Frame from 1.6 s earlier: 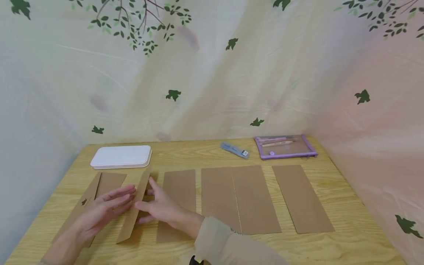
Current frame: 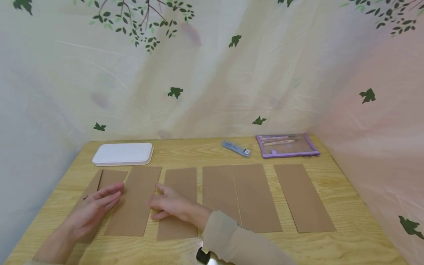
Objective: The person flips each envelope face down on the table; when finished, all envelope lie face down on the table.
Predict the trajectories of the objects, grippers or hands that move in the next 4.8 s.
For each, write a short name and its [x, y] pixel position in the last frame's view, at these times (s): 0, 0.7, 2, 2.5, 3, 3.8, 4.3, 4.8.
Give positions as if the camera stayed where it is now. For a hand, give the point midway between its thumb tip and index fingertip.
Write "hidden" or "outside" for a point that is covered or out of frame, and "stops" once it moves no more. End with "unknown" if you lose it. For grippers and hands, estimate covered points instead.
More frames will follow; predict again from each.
left hand: [120, 189] [119, 185] [77, 192] [79, 196] [81, 197] [82, 194] [81, 196] [84, 198]
right hand: [152, 194] [148, 181] [125, 195] [114, 202] [114, 202] [106, 209] stops

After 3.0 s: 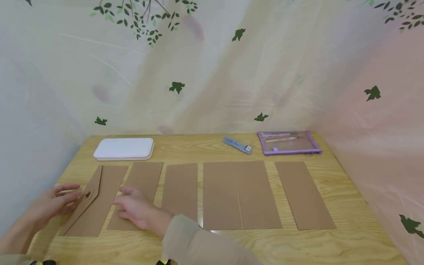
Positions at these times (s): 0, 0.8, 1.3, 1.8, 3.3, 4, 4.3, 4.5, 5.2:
right hand: [115, 196] [107, 203] [108, 203] [109, 203] [107, 199] [98, 202] [96, 202] [98, 200] [109, 195]

